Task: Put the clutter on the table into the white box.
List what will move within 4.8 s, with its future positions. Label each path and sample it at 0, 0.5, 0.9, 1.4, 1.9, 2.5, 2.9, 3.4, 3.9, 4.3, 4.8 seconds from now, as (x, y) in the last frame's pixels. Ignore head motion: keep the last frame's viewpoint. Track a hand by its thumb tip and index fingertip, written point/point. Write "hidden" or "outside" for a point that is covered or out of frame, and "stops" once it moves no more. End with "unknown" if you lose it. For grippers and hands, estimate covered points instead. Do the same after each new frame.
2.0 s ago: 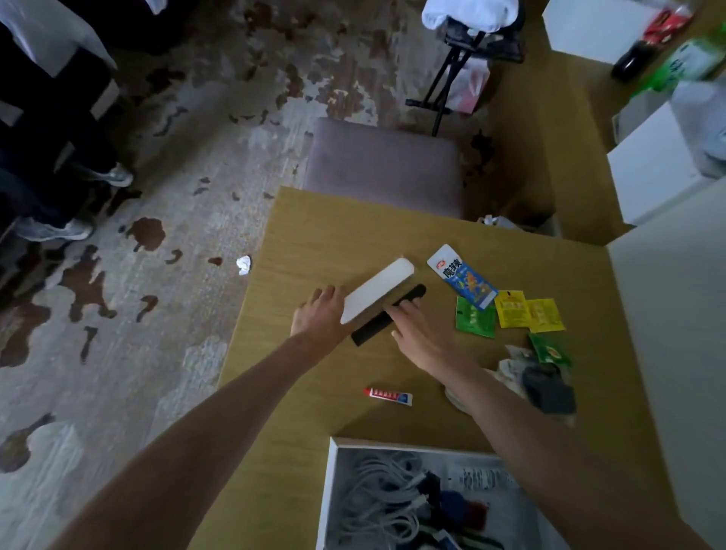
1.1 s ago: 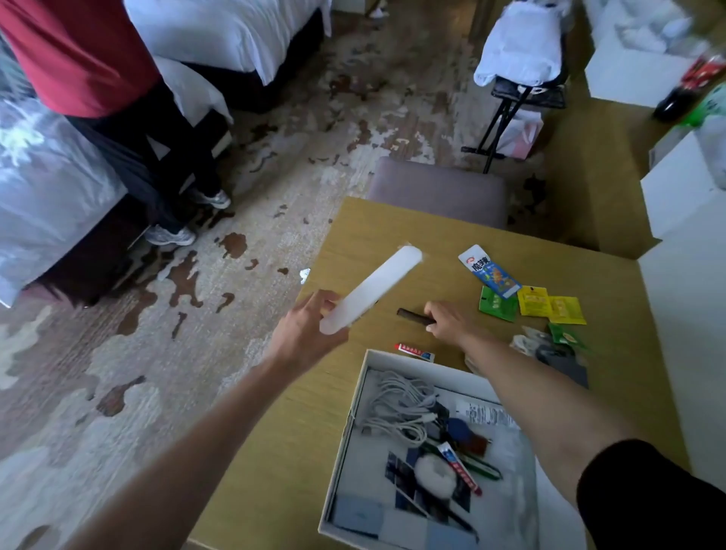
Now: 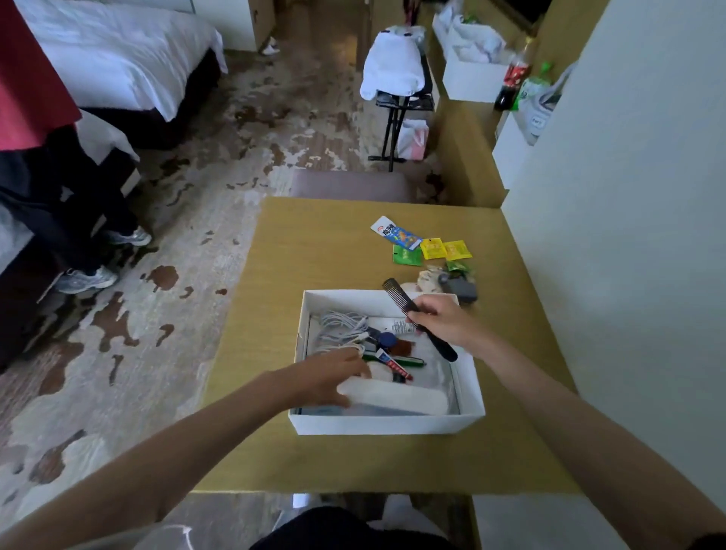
long white case: (392, 396) (375, 405) stops
black comb: (420, 319) (375, 380) (372, 392) stops
black charger in clear bag: (458, 288) (458, 288) (458, 288) (458, 288) (456, 282) (471, 279) (478, 254) (410, 308) (397, 323) (406, 325) (406, 325)
white cloth pouch: (430, 280) (430, 280) (430, 280) (430, 280) (430, 287) (429, 283) (409, 263) (350, 313) (333, 317) (369, 328) (421, 367)
left hand: (352, 400)/(369, 372) (339, 397)/(359, 382) (344, 309)/(353, 305) (381, 275)/(386, 274) (420, 294)/(409, 282) (427, 272)/(425, 277) (402, 252)/(406, 256) (336, 297)/(341, 299) (318, 302)/(318, 302) (356, 310)/(357, 313) (403, 348)/(413, 341)
right hand: (411, 316)/(410, 322) (384, 376)/(371, 370) (408, 329)/(400, 329) (465, 272)/(456, 272) (437, 288)/(473, 286) (470, 281)/(466, 290) (481, 263)/(468, 264) (403, 331)/(415, 292) (386, 342)/(422, 319) (415, 320)/(421, 318) (435, 355)/(431, 348)

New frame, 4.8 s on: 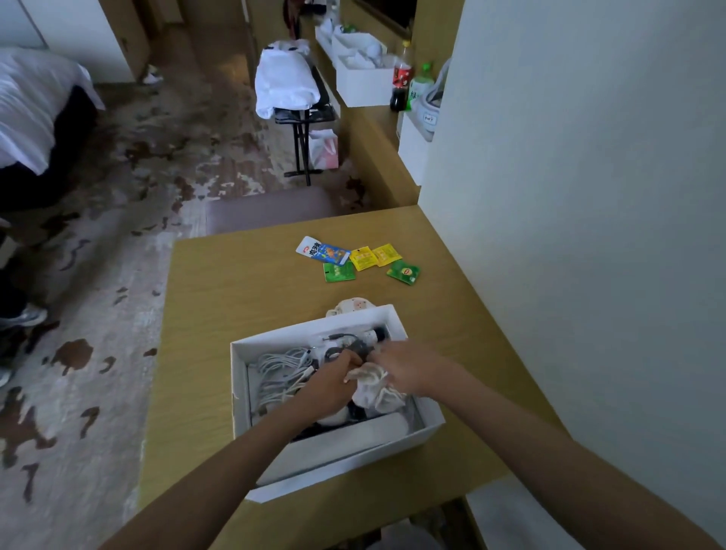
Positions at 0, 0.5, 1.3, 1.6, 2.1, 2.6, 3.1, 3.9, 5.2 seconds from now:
long white case: (335, 447) (335, 447) (351, 439) (336, 447) stops
small toothpaste tube: (295, 286) (295, 286) (295, 286) (295, 286) (295, 286) (295, 286) (296, 312) (285, 359) (328, 417)
black charger in clear bag: (346, 346) (359, 354) (346, 360) stops
white cloth pouch: (351, 306) (351, 306) (351, 306) (351, 306) (351, 306) (346, 312) (343, 273) (354, 375) (385, 395)
left hand: (351, 374)/(360, 363) (347, 380)/(349, 378) (336, 450)/(334, 432) (329, 401)/(333, 397) (309, 298)/(323, 297) (305, 302)/(314, 303) (287, 330)/(288, 324) (285, 378)/(284, 367) (275, 404)/(300, 402)
right hand: (384, 373)/(379, 365) (392, 364)/(380, 363) (381, 436)/(369, 425) (374, 405)/(359, 389) (373, 282)/(368, 283) (360, 314)/(342, 307) (349, 266)/(342, 259) (348, 363)/(340, 355) (347, 397)/(348, 405)

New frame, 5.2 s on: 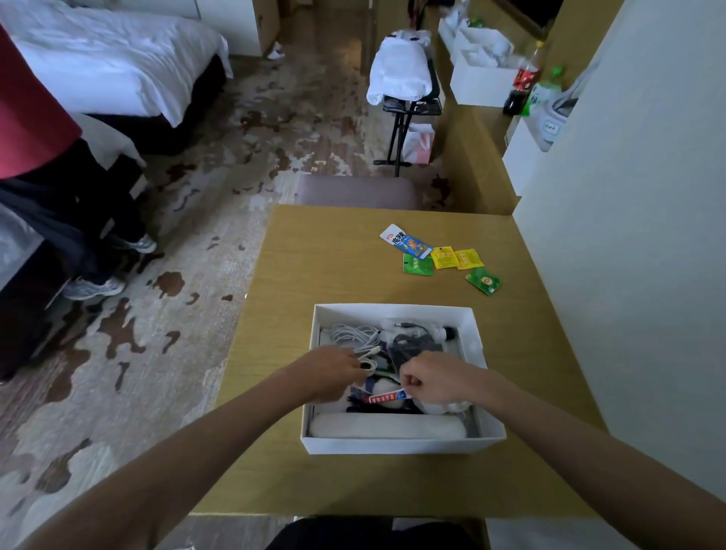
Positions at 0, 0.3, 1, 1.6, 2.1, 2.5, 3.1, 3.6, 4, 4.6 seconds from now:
small toothpaste tube: (387, 397) (370, 401) stops
green tea packet: (417, 264) (417, 264) (417, 264) (417, 285) (413, 305) (416, 309) (424, 280) (354, 325) (387, 346) (350, 385)
green tea packet: (483, 280) (483, 280) (483, 280) (482, 283) (479, 281) (481, 305) (457, 275) (370, 320) (397, 345) (356, 382)
left hand: (343, 370)/(364, 375) (361, 346)/(377, 353) (395, 268)/(404, 273) (419, 283)/(422, 269) (406, 296)/(402, 291) (420, 312)/(409, 291) (422, 279)/(434, 260) (353, 321)/(357, 312) (370, 352)/(372, 332) (344, 328)/(347, 310)
right hand: (410, 384)/(409, 392) (402, 372)/(406, 381) (475, 273)/(473, 279) (476, 296)/(490, 284) (484, 284)/(483, 286) (486, 306)/(485, 310) (460, 271)/(460, 262) (372, 312)/(371, 292) (400, 337)/(402, 336) (359, 375)/(363, 372)

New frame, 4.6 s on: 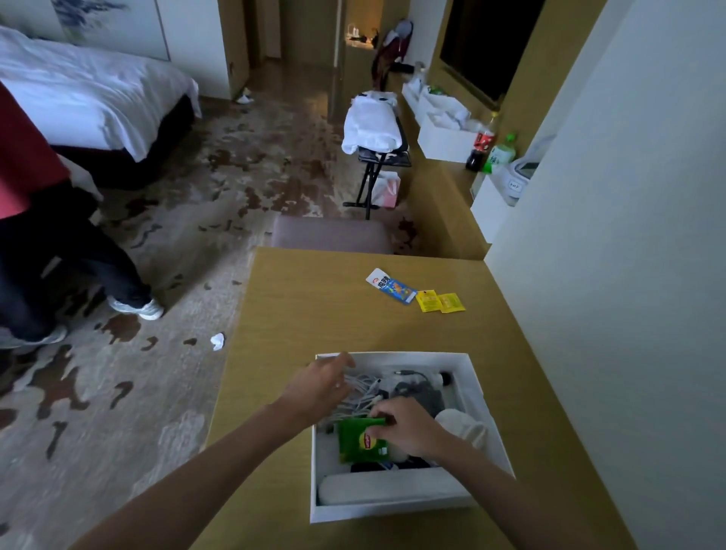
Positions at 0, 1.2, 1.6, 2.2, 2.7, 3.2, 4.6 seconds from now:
yellow tea packet: (428, 301) (428, 301) (428, 301) (469, 304) (488, 324) (429, 316) (346, 451)
yellow tea packet: (450, 303) (450, 303) (450, 303) (450, 303) (452, 306) (425, 290) hidden
left hand: (351, 380)/(352, 361) (375, 315)/(383, 311) (402, 303)/(406, 305) (442, 298)/(433, 294) (448, 309)/(442, 303) (410, 294)/(419, 291) (352, 381)/(358, 381)
right hand: (366, 430)/(368, 427) (430, 313)/(427, 318) (441, 300)/(447, 301) (470, 308)/(467, 310) (493, 329)/(493, 322) (443, 306)/(440, 286) (353, 438)/(360, 428)

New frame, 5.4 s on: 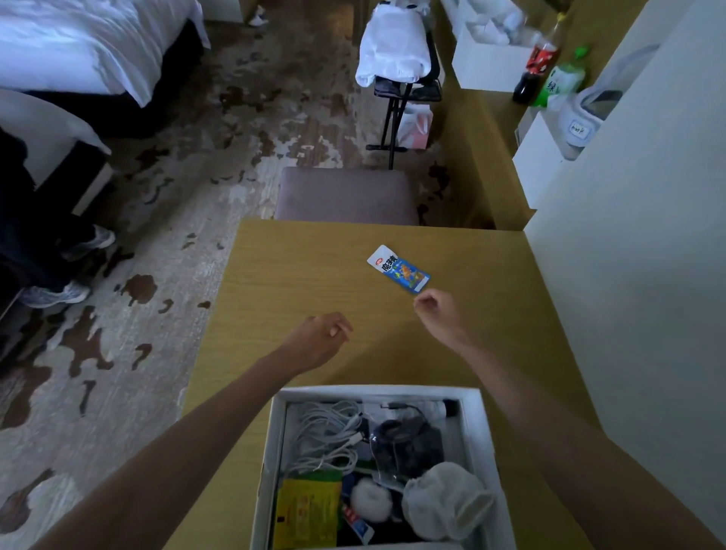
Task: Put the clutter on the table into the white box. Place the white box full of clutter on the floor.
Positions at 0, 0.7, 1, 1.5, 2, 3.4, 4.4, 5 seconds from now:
white cardboard box: (380, 474) (380, 474) (380, 474) (380, 474) (380, 474) (261, 436) outside outside
blue and white snack packet: (398, 269) (391, 292) (390, 322) (396, 509) (320, 521) outside stops
left hand: (341, 331)/(351, 332) (332, 351)/(341, 358) (323, 376)/(324, 382) (286, 439)/(285, 406) (272, 479)/(272, 467) (125, 543)/(138, 516) outside unknown
right hand: (417, 308)/(412, 310) (392, 308)/(409, 295) (391, 358)/(408, 330) outside/(417, 515) (345, 537)/(350, 491) (366, 394)/(362, 394) outside outside

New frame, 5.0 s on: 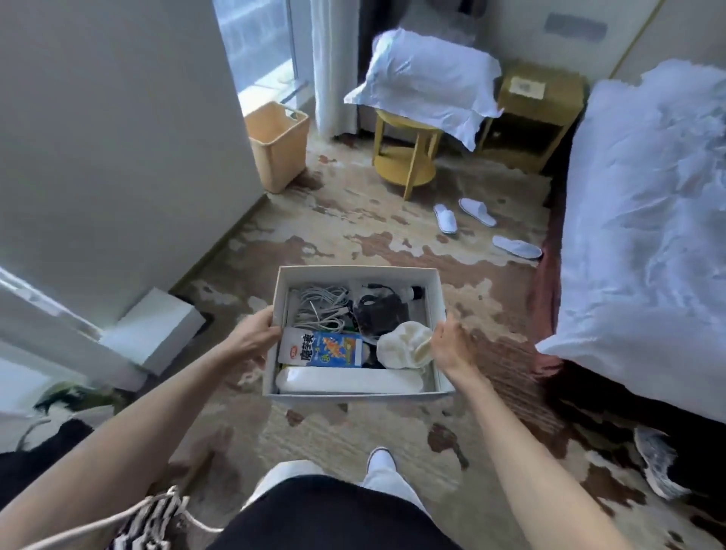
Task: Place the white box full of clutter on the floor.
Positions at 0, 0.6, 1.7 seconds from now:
white cardboard box: (358, 333) (193, 255) (136, 292)
left hand: (276, 328)/(285, 323) (124, 284)/(128, 286) (96, 328)/(98, 331)
right hand: (447, 326)/(439, 333) (248, 213)/(248, 219) (158, 255)/(162, 257)

